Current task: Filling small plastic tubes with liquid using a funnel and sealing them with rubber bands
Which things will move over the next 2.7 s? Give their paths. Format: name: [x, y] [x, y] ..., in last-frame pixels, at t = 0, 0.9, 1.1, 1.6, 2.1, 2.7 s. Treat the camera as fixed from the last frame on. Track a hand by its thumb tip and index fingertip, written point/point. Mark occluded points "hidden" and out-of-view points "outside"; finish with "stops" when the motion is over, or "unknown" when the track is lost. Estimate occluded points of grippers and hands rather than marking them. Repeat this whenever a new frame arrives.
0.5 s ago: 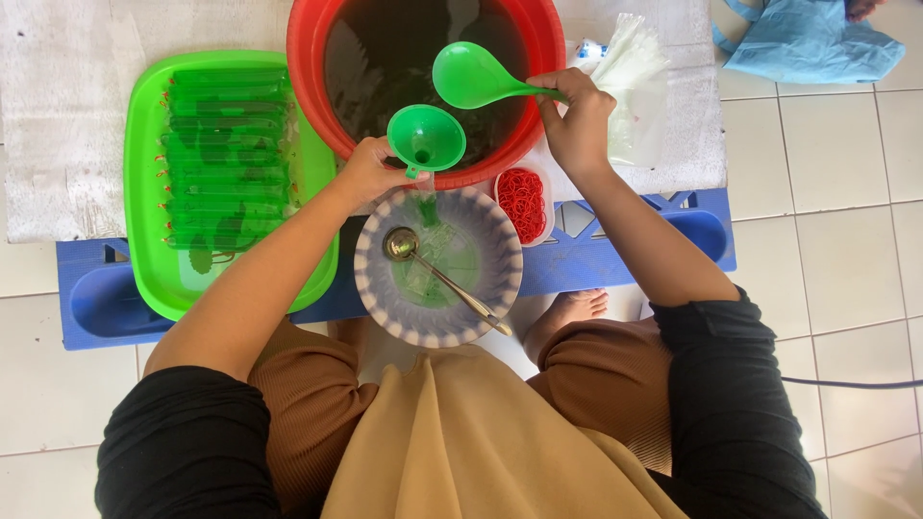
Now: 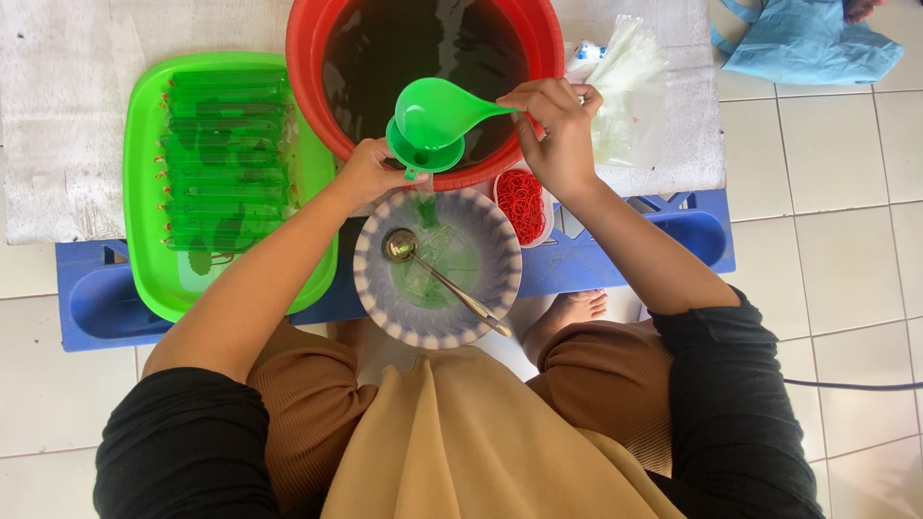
green plastic ladle: [438, 112] [487, 127] [478, 130] [476, 79] [449, 96] [471, 72]
right hand: [519, 110]/[499, 107] [541, 119]/[522, 116] [530, 123]/[520, 126] [546, 99]/[529, 81] [537, 109]/[512, 96] [551, 92]/[527, 75]

